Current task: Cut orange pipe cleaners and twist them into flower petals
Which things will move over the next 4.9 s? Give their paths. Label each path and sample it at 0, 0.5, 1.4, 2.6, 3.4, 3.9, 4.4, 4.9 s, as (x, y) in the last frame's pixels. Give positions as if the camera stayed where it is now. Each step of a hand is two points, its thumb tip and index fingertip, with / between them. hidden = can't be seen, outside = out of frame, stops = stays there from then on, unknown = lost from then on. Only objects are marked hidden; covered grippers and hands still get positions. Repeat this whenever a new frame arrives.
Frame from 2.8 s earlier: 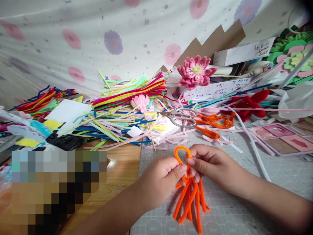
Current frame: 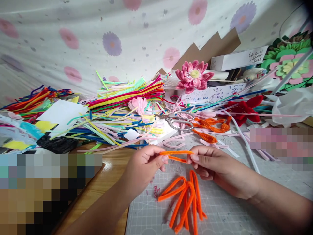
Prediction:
orange pipe cleaner: (177, 156) (177, 165) (180, 177) (177, 157) (183, 165) (182, 166) (166, 170) (165, 169)
orange pipe cleaner: (173, 188) (173, 188) (173, 188) (173, 188) (173, 188) (173, 188) (173, 188) (171, 182)
left hand: (167, 156)/(167, 158) (172, 162)/(173, 163) (168, 160)/(169, 167) (163, 150)/(163, 159) (169, 158)/(169, 167) (174, 162)/(174, 173) (156, 160)/(151, 167) (159, 179)/(150, 187)
right hand: (189, 155)/(190, 165) (183, 165)/(184, 177) (182, 179)/(188, 186) (190, 159)/(190, 168) (183, 182)/(176, 154) (188, 174)/(177, 164) (186, 179)/(184, 181) (186, 183)/(181, 188)

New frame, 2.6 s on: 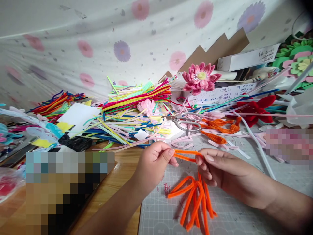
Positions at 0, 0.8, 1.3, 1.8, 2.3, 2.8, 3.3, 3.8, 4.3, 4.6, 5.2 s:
orange pipe cleaner: (186, 155) (192, 163) (192, 164) (175, 168) (174, 167) (177, 168) (175, 164) (186, 165) (174, 162) (184, 168) (187, 171)
orange pipe cleaner: (182, 187) (182, 187) (182, 187) (182, 187) (182, 178) (194, 166) (199, 154) (212, 172) (209, 163) (205, 163) (207, 166)
left hand: (172, 149)/(173, 157) (179, 155)/(179, 165) (184, 160)/(184, 170) (165, 159)/(161, 165) (169, 176)/(161, 184) (168, 169)/(165, 169) (169, 165)/(175, 162) (177, 159)/(182, 160) (178, 159)/(178, 159) (182, 162)/(184, 161) (184, 166)/(191, 168)
right hand: (200, 157)/(200, 166) (193, 179)/(185, 153) (198, 171)/(186, 162) (195, 177)/(194, 179) (195, 181)/(191, 185) (199, 153)/(196, 150) (206, 141)/(204, 137) (197, 162)/(190, 149) (200, 154)/(193, 152) (204, 156)/(202, 156) (207, 165)/(206, 160)

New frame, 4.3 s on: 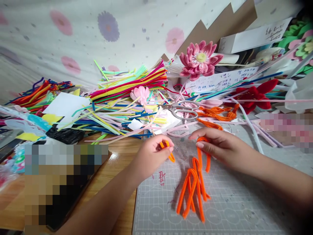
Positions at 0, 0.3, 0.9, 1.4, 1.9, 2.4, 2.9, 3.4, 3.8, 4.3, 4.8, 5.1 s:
orange pipe cleaner: (169, 151) (179, 157) (182, 160) (181, 164) (187, 154) (181, 154) (182, 163) (168, 166) (156, 150) (156, 145) (171, 150) (173, 150)
orange pipe cleaner: (204, 151) (200, 152) (202, 154) (189, 164) (187, 146) (188, 151) hidden hidden hidden hidden hidden hidden
orange pipe cleaner: (188, 192) (188, 192) (188, 192) (188, 192) (188, 192) (188, 192) (188, 192) (188, 192) (188, 192) (190, 179) (221, 155) (218, 162)
left hand: (173, 148)/(173, 148) (177, 151)/(179, 150) (179, 155)/(186, 157) (180, 159)/(188, 164) (171, 157)/(183, 158) (179, 159)/(186, 160) (185, 167)/(191, 158) (184, 159)/(188, 148) (169, 147)/(174, 140) (164, 142)/(166, 134) (181, 149)/(182, 154) (187, 148)/(186, 161)
right hand: (196, 142)/(189, 141) (200, 145)/(198, 144) (203, 153)/(202, 149) (196, 164)/(186, 164) (192, 160)/(194, 158) (197, 159)/(194, 153) (193, 162)/(196, 161) (186, 173)/(183, 156) (196, 160)/(188, 152) (199, 163)/(201, 161) (223, 146)/(240, 154) (222, 160)/(233, 168)

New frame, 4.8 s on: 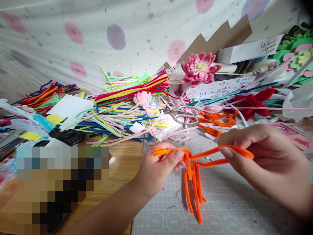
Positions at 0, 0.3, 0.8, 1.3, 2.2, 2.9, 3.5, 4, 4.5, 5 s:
orange pipe cleaner: (172, 152) (174, 152) (176, 158) (172, 159) (176, 155) (171, 154) (167, 154) (169, 146) (182, 159) (181, 161)
orange pipe cleaner: (220, 155) (218, 162) (195, 167) (193, 163) (187, 161) (185, 157) hidden hidden hidden hidden
orange pipe cleaner: (200, 184) (200, 184) (200, 184) (200, 184) (200, 184) (200, 184) (197, 176) (196, 154) (222, 163) (245, 179)
left hand: (182, 151)/(183, 157) (188, 151)/(187, 164) (187, 160)/(190, 166) (185, 161)/(189, 167) (175, 152)/(182, 152) (170, 155)/(180, 153) (171, 150)/(181, 145) (168, 145)/(167, 144) (190, 159)/(186, 158) (192, 163)/(188, 163)
right hand: (223, 149)/(239, 156) (222, 162)/(232, 170) (195, 175)/(198, 175) (191, 181)/(187, 157) (195, 166)/(189, 172) (194, 164)/(193, 164) (196, 173)/(195, 174) (200, 158)/(198, 159) (209, 159)/(226, 170) (220, 167)/(238, 188)

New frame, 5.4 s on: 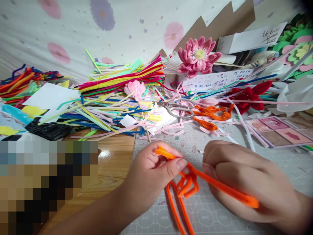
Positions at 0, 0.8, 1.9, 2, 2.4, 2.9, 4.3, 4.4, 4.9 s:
orange pipe cleaner: (174, 159) (172, 153) (180, 144) (179, 146) (177, 137) (176, 142) (192, 130) (191, 129) (182, 143)
orange pipe cleaner: (223, 187) (181, 160) hidden hidden hidden hidden hidden hidden hidden
left hand: (185, 163)/(181, 162) (171, 149)/(168, 148) (190, 122)/(188, 133) (194, 114)/(194, 123) (179, 131)/(187, 141) (177, 131)/(180, 144) (188, 142)/(186, 147) (187, 142)/(185, 147) (192, 148)/(194, 153)
right hand: (209, 176)/(218, 195) (191, 167)/(186, 165) (178, 118)/(180, 117) (180, 105)/(182, 109) (176, 104)/(179, 108) (182, 105)/(186, 107) (209, 123)/(212, 106) (213, 123)/(217, 102) (189, 152)/(182, 146)

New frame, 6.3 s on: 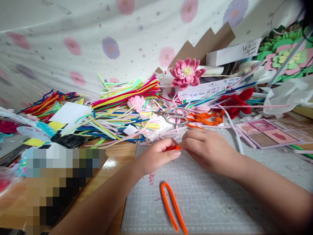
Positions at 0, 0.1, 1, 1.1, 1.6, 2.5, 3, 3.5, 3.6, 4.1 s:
orange pipe cleaner: (175, 148) (175, 147) (177, 152) (178, 152) (172, 148) (173, 147) (177, 151) (181, 147) (182, 145) (184, 156)
left hand: (180, 151)/(178, 155) (179, 149)/(178, 155) (177, 154)/(171, 163) (173, 154)/(169, 160) (179, 153)/(178, 144) (180, 150)/(172, 159) (173, 151)/(170, 154) (179, 151)/(177, 161) (180, 151)/(179, 160) (184, 150)/(183, 161)
right hand: (185, 146)/(181, 149) (184, 146)/(181, 150) (189, 151)/(184, 156) (187, 152)/(181, 159) (187, 147)/(180, 150) (185, 150)/(181, 153) (178, 152)/(177, 157) (186, 147)/(182, 147) (188, 142)/(185, 140) (184, 134)/(185, 123)

